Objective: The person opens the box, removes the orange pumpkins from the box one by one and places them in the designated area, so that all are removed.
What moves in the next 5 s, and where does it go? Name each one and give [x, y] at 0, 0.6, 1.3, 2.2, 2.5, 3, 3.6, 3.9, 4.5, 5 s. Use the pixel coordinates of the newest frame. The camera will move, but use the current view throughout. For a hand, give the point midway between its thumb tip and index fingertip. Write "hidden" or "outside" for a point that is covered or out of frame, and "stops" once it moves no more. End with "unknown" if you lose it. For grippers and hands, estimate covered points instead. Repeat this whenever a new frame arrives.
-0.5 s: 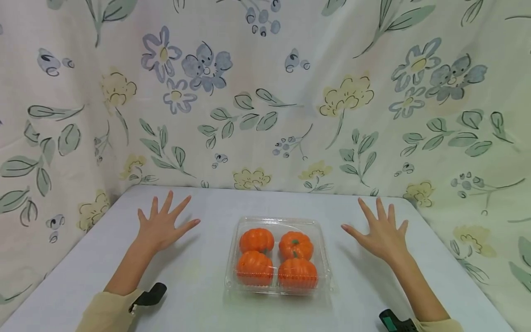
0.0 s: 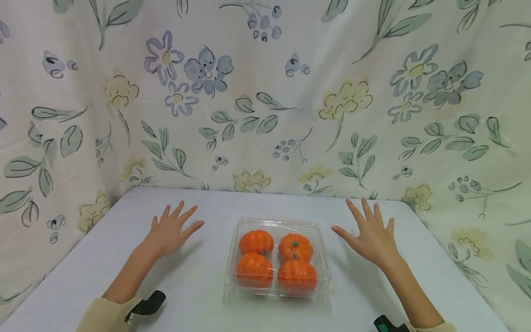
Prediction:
left hand: [197, 217] [204, 228] [220, 251] [224, 273] [225, 275] [225, 274] [226, 278] stops
right hand: [341, 216] [315, 217] [286, 226] [252, 246] [246, 253] [240, 265] [240, 266] unknown

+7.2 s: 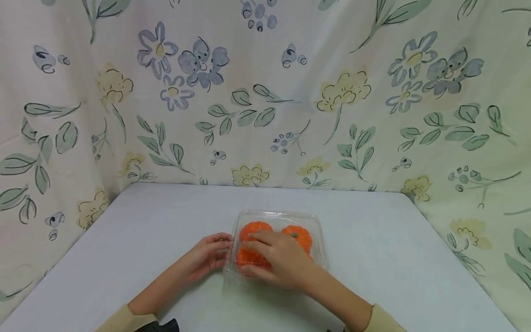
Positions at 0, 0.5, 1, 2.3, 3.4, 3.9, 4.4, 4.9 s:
right hand: [241, 259] [270, 246] [302, 240] [332, 269] [332, 283] stops

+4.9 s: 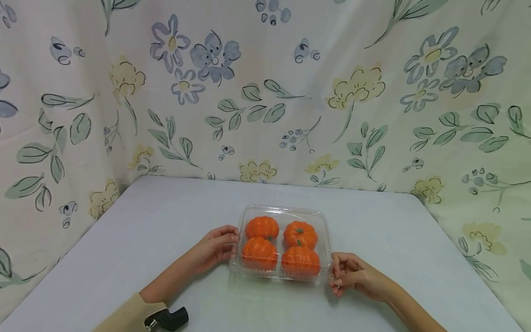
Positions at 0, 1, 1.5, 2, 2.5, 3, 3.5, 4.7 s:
clear plastic clamshell box: [282, 244] [282, 243] [282, 244] [282, 242] [282, 242] [282, 239] [282, 236] [281, 227]
right hand: [338, 281] [340, 281] [339, 271] [338, 258] [336, 248] [337, 232] [336, 218] [330, 189]

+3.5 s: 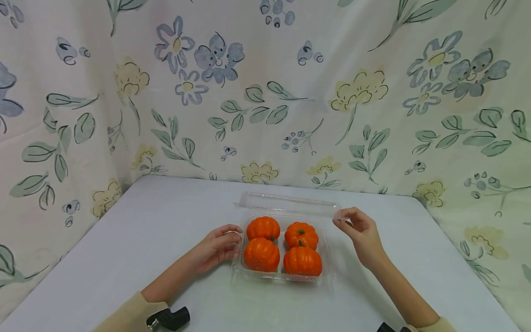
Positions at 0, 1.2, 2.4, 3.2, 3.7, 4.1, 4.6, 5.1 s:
right hand: [338, 220] [332, 191] [325, 198] [323, 206] [323, 206] [324, 205] [325, 207] [321, 213]

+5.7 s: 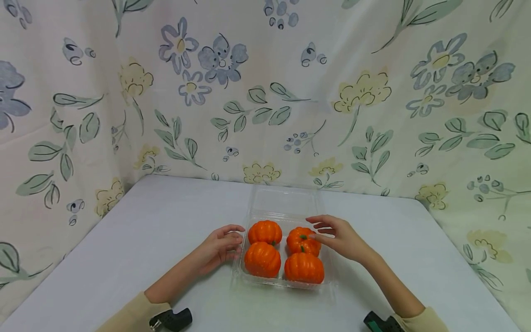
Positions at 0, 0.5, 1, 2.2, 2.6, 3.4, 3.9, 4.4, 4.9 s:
small orange pumpkin: [304, 243] [304, 243] [303, 242] [302, 242] [302, 242] [302, 242] [305, 238] [308, 234] [316, 227]
right hand: [310, 230] [300, 237] [300, 241] [301, 242] [300, 243] [300, 242] [303, 239] [308, 233] [316, 225]

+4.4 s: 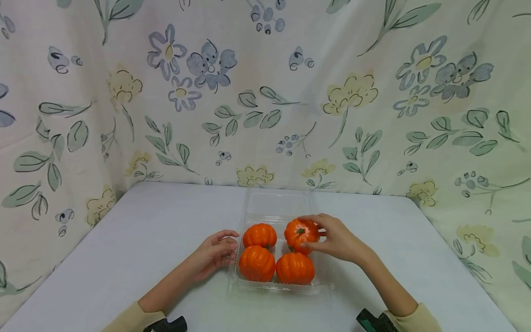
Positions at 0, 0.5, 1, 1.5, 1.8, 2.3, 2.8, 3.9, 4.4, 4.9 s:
small orange pumpkin: [302, 235] [309, 228] [319, 222] [321, 221] [322, 220] [325, 217] [331, 213] [338, 208] [339, 212] [339, 216]
right hand: [301, 234] [309, 226] [320, 218] [323, 216] [323, 216] [327, 214] [334, 209] [341, 205] [342, 208] [342, 212]

